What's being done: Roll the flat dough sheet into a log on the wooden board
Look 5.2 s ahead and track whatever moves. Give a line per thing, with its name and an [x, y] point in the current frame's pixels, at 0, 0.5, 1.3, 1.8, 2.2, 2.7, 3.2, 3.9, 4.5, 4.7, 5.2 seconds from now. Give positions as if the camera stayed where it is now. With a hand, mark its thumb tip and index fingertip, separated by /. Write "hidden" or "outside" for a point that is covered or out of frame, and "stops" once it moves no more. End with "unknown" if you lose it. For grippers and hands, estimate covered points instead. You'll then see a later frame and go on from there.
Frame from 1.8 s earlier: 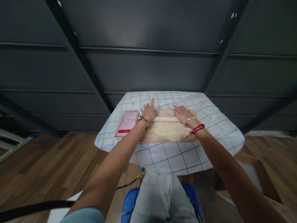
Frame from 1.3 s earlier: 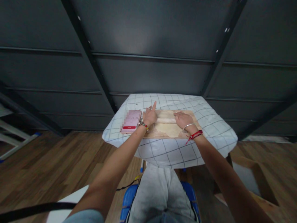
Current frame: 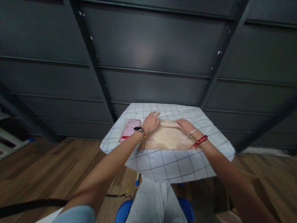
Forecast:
wooden rolling pin: [169, 125] [164, 119] [165, 119] [163, 121] stops
left hand: [157, 120]/[159, 114] [157, 121]/[156, 119] [154, 123]/[152, 121] [157, 123]/[154, 123] [161, 121]/[157, 122] stops
right hand: [176, 126]/[172, 124] [170, 135]/[163, 137] [164, 134]/[164, 136] [167, 131]/[167, 134] [164, 132]/[164, 134] [169, 129]/[168, 132] [177, 131]/[175, 133] [178, 127]/[176, 129] [167, 130]/[166, 131] [167, 132]/[167, 134] [166, 140]/[164, 139]

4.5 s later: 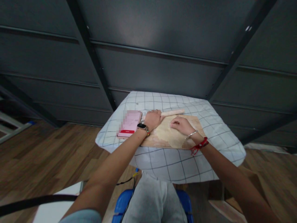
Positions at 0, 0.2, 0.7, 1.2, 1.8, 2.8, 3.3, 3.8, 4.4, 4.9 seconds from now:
left hand: [164, 116]/[160, 115] [164, 116]/[159, 115] [164, 116]/[159, 115] [163, 117]/[159, 115] [161, 113]/[159, 115] [167, 134]/[170, 132] [164, 137]/[167, 137] [164, 136]/[168, 134] [165, 131]/[168, 128] [165, 132]/[169, 129]
right hand: [171, 125]/[171, 127] [171, 128]/[171, 130] [170, 136]/[168, 135] [170, 136]/[166, 133] [170, 136]/[166, 133] [173, 137]/[166, 133] [167, 132]/[169, 134] [168, 133]/[167, 125] [173, 132]/[170, 135] [175, 132]/[169, 128]

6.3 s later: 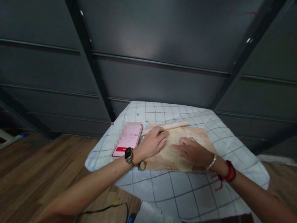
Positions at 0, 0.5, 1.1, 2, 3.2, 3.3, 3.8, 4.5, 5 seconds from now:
wooden rolling pin: [166, 127] [169, 126] [172, 127] [173, 141] [175, 141] [175, 143] [176, 145] [178, 143] [179, 149]
left hand: [166, 140]/[170, 134] [162, 135]/[165, 128] [161, 132]/[163, 131] [158, 116]/[169, 116] [165, 137]/[165, 137] [165, 137]/[165, 136] [169, 149]/[163, 145] [165, 139]/[160, 142] [167, 145]/[162, 146]
right hand: [178, 152]/[172, 148] [182, 132]/[177, 125] [187, 129]/[185, 126] [184, 133]/[182, 133] [186, 137]/[184, 136] [188, 139]/[184, 137] [187, 140]/[185, 136] [193, 140]/[191, 142] [193, 144]/[192, 145]

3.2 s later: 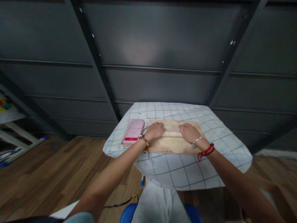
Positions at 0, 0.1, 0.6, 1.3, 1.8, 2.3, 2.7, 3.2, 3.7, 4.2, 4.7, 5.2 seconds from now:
wooden rolling pin: [172, 134] [172, 135] [172, 136] [174, 135] [175, 139] [172, 136] [169, 134] [168, 133] [167, 131] stops
left hand: [163, 130]/[163, 130] [162, 130]/[163, 129] [165, 138]/[161, 135] [162, 130]/[159, 134] [163, 134]/[160, 136] [164, 139]/[159, 135] [144, 137]/[147, 135] [142, 139]/[146, 137] [142, 139]/[146, 137] [144, 138]/[147, 136] [144, 137]/[148, 135] [149, 136]/[150, 130]
right hand: [181, 129]/[179, 129] [182, 130]/[180, 129] [180, 131]/[179, 128] [186, 131]/[185, 133] [186, 134]/[186, 136] [185, 138]/[185, 137] [172, 135]/[168, 130] [172, 131]/[167, 127] [171, 128]/[166, 123] [172, 127]/[168, 123] [170, 125]/[168, 121] [171, 129]/[167, 125]

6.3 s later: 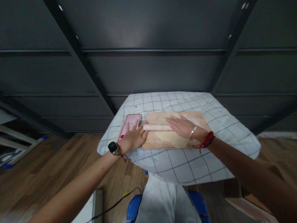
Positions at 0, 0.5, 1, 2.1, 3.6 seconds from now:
wooden rolling pin: [165, 128] [164, 128] [164, 126] [162, 125] [176, 122]
right hand: [171, 127]/[164, 122] [171, 130]/[164, 123] [169, 125]/[163, 119] [166, 124]/[161, 118] [169, 116]/[168, 112]

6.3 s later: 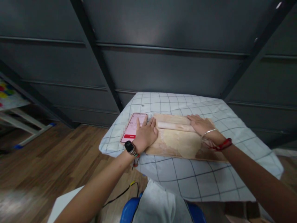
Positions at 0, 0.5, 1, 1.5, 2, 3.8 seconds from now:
wooden rolling pin: [181, 127] [180, 127] [180, 132] [179, 131] [178, 131] [185, 121]
right hand: [194, 126]/[186, 118] [192, 123]/[185, 117] [194, 129]/[186, 123] stops

